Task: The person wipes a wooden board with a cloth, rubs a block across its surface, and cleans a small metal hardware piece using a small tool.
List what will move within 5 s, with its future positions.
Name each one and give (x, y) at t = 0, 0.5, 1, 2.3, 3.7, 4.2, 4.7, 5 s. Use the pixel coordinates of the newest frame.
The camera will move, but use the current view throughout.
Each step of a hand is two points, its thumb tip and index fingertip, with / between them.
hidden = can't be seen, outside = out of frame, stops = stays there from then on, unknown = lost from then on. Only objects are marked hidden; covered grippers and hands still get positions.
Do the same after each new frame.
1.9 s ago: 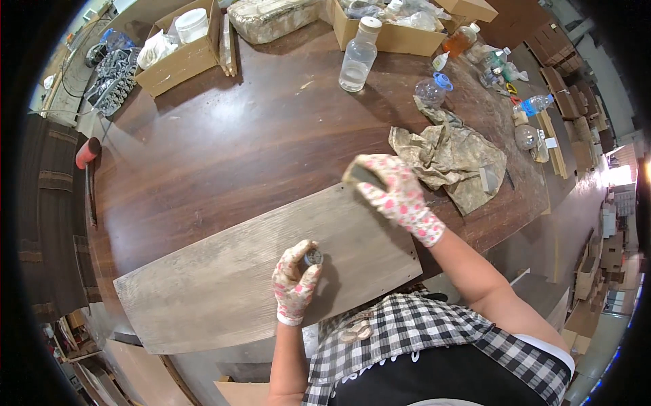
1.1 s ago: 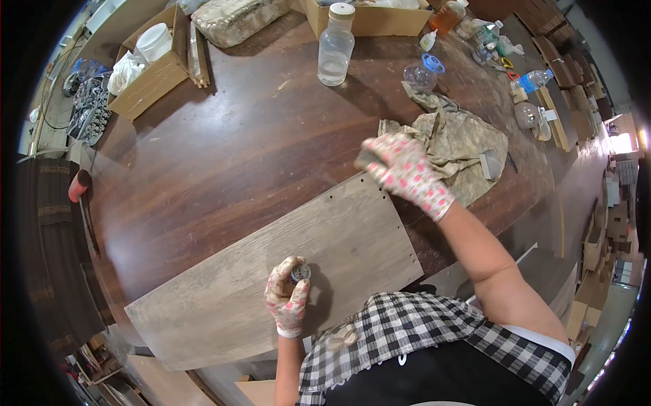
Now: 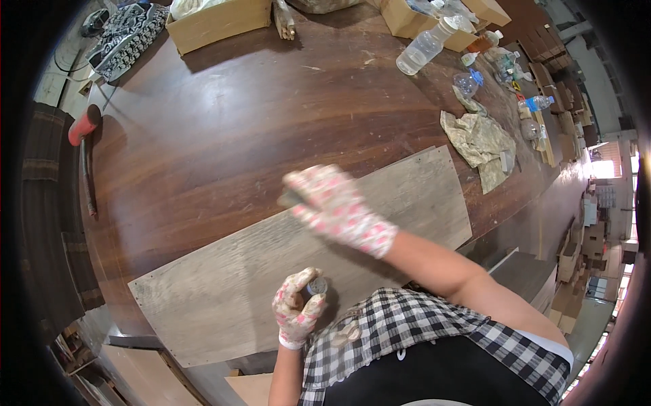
dark sanding block with yellowish edge: (292, 197) (284, 204) (275, 219) (220, 238) (186, 255) (222, 238) (276, 208) (293, 205)
small round cap of grey filler: (317, 286) (302, 288) (299, 286) (262, 296) (234, 296) (236, 290) (240, 279) (261, 262)
left hand: (322, 297)/(313, 274) (308, 298)/(297, 276) (306, 295)/(295, 273) (269, 301)/(253, 283) (239, 305)/(225, 285) (242, 297)/(226, 279) (247, 285)/(232, 265) (263, 273)/(247, 252)
right hand: (296, 207)/(295, 177) (300, 212)/(292, 183) (288, 226)/(277, 202) (251, 227)/(241, 205) (216, 244)/(207, 224) (249, 232)/(238, 210) (297, 205)/(291, 185) (303, 206)/(300, 183)

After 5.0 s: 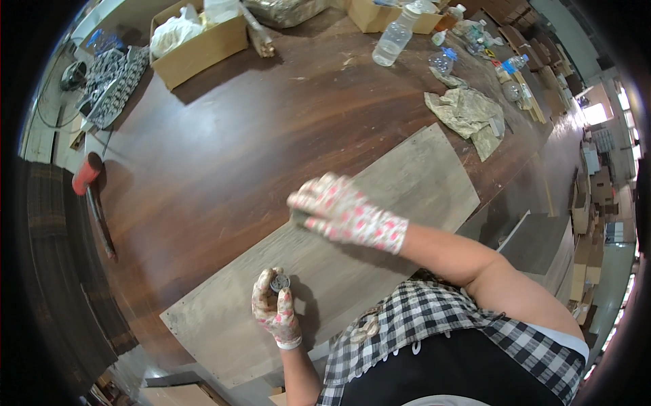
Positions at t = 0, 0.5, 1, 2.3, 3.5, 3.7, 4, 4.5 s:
dark sanding block with yellowish edge: (301, 214) (378, 155) (499, 93) (519, 89) (516, 94) stops
small round cap of grey filler: (280, 283) (291, 274) (342, 242) (335, 241) (270, 335) (284, 328) (297, 316) (301, 301)
stained beige cloth: (468, 115) (468, 115) (468, 115) (468, 115) (304, 210) (391, 141) (380, 141) (335, 131)
left hand: (284, 294)/(263, 276) (295, 285)/(277, 266) (347, 247)/(327, 231) (344, 247)/(325, 234) (276, 337)/(254, 328) (289, 332)/(267, 324) (306, 322)/(279, 312) (309, 310)/(286, 297)
right hand: (310, 217)/(302, 195) (367, 173)/(361, 152) (482, 106)/(484, 94) (502, 95)/(508, 89) (291, 270)/(274, 262) (394, 161)/(386, 157) (358, 154)/(346, 143) (347, 146)/(340, 131)

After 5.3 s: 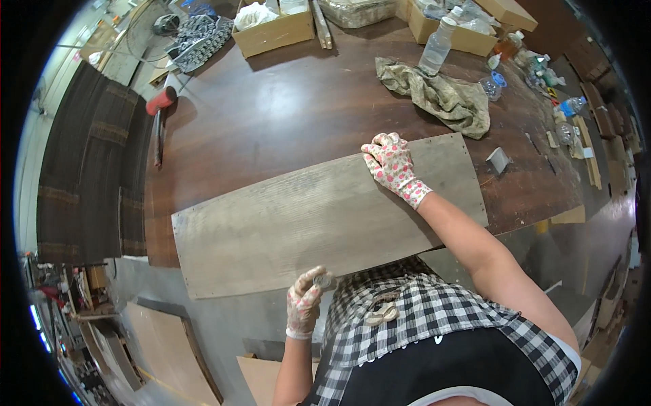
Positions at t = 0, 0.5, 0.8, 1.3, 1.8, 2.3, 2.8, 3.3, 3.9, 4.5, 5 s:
small round cap of grey filler: (324, 280) (300, 295) (300, 293) (314, 280) (311, 248) (323, 117) (364, 141) (319, 133) (364, 118) (354, 132) (357, 128)
grey wood-grain board: (331, 218) (343, 248) (351, 248) (366, 245) (390, 219) (417, 163) (410, 198) (389, 199) (418, 177) stops
left hand: (316, 288)/(320, 270) (294, 302)/(289, 287) (294, 300)/(291, 285) (302, 286)/(304, 271) (295, 254)/(313, 223) (298, 124)/(322, 93) (358, 143)/(364, 138) (314, 134)/(318, 123) (365, 120)/(360, 109) (357, 132)/(350, 120) (362, 129)/(355, 117)
right hand: (366, 157)/(366, 151) (391, 197)/(389, 188) (403, 205)/(400, 196) (435, 223)/(436, 215) (479, 223)/(482, 211) (395, 256)/(404, 236) (337, 282)/(340, 293) (348, 251)/(345, 252) (463, 193)/(469, 178) (478, 198)/(478, 198) (475, 195)/(478, 200)

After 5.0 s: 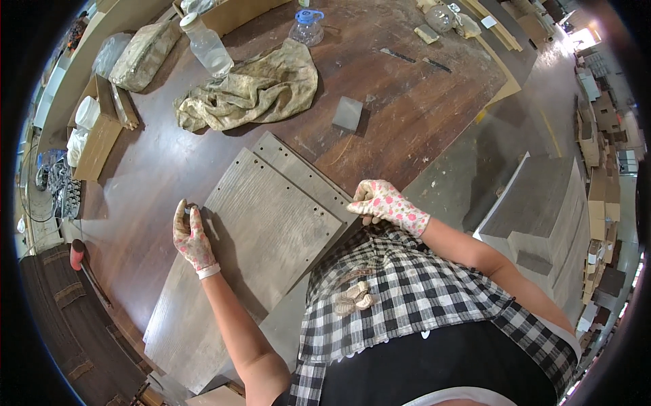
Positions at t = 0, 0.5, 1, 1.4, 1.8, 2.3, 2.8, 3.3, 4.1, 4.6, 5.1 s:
dark sanding block with yellowish edge: (426, 33) (426, 33) (421, 39) (345, 160) (334, 230) (355, 232) (287, 160) (377, 200) (461, 64) (442, 26) (442, 26)
small round cap of grey filler: (190, 210) (192, 198) (192, 198) (191, 197) (186, 195) (192, 186) (196, 183) (198, 183) (318, 126) (411, 97) (434, 63)
round clear bottle with white handle: (441, 17) (441, 17) (441, 17) (441, 17) (441, 17) (441, 17) (441, 17) (441, 17) (441, 17) (448, 22) outside
left hand: (193, 210)/(184, 199) (196, 197)/(185, 190) (183, 206)/(172, 203) (186, 196)/(176, 193) (190, 191)/(181, 186) (197, 183)/(188, 179) (200, 183)/(191, 177) (204, 180)/(195, 174) (284, 143)/(265, 136) (411, 91)/(395, 89) (437, 58)/(417, 60)
right hand: (349, 204)/(360, 205) (367, 186)/(369, 191) (416, 44)/(425, 32) (336, 187)/(318, 159) (338, 235)/(324, 210) (359, 238)/(342, 216) (289, 171)/(284, 145) (376, 212)/(374, 184) (447, 79)/(450, 63) (447, 31)/(449, 23) (429, 4)/outside

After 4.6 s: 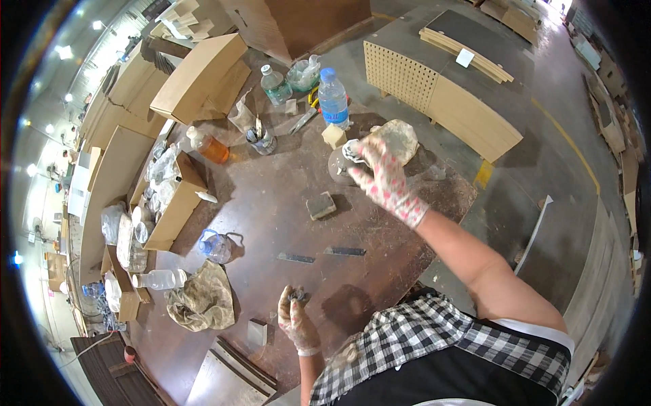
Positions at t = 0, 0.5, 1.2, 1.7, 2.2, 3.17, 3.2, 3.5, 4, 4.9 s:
small round cap of grey filler: (299, 296) (315, 262) (337, 256) (342, 240) (345, 218) (352, 193) (352, 194) (352, 196) (353, 201) (362, 192)
round clear bottle with white handle: (347, 162) (305, 163) (293, 198) stops
flat metal spatula strip: hidden hidden hidden (367, 162) (367, 168) (361, 184) (360, 185) (359, 186) (361, 194) (371, 181)
left hand: (294, 299)/(289, 286) (307, 272)/(304, 251) (331, 264)/(330, 248) (342, 250)/(334, 229) (337, 224)/(336, 207) (343, 198)/(344, 184) (342, 199)/(344, 184) (342, 202)/(345, 185) (340, 208)/(345, 190) (349, 201)/(351, 183)
right hand: (352, 171)/(355, 151) (304, 166)/(298, 151) (358, 174)/(369, 170) (370, 162)/(375, 158) (373, 159)/(381, 159) (380, 178)/(385, 176) (379, 179)/(383, 176) (380, 181)/(382, 178) (381, 191)/(380, 184) (395, 170)/(395, 175)

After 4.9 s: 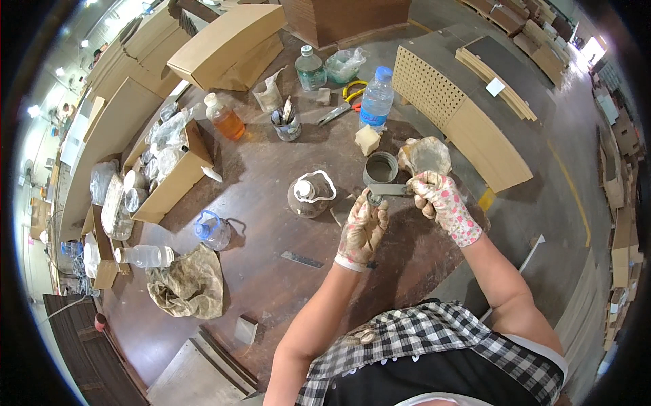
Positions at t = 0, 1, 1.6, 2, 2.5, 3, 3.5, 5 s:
small round cap of grey filler: (375, 199) (306, 320) (269, 366) (251, 387) outside outside outside outside
flat metal spatula strip: (389, 189) (393, 168) hidden hidden hidden hidden hidden hidden
thin dark metal scraper blade: (302, 260) (294, 254) (267, 308) (245, 397) outside outside outside outside
left hand: (362, 205)/(365, 189) (299, 334)/(295, 309) (265, 378)/(255, 358) (249, 396)/(240, 376) outside/(243, 394) outside/(250, 400) outside/(254, 395) outside/(247, 393)
right hand: (413, 181)/(412, 186) (311, 261)/(312, 250) (286, 305)/(285, 303) (260, 386)/(253, 381) (261, 399)/(247, 402) outside (269, 397)/(259, 405) (259, 394)/(252, 398)

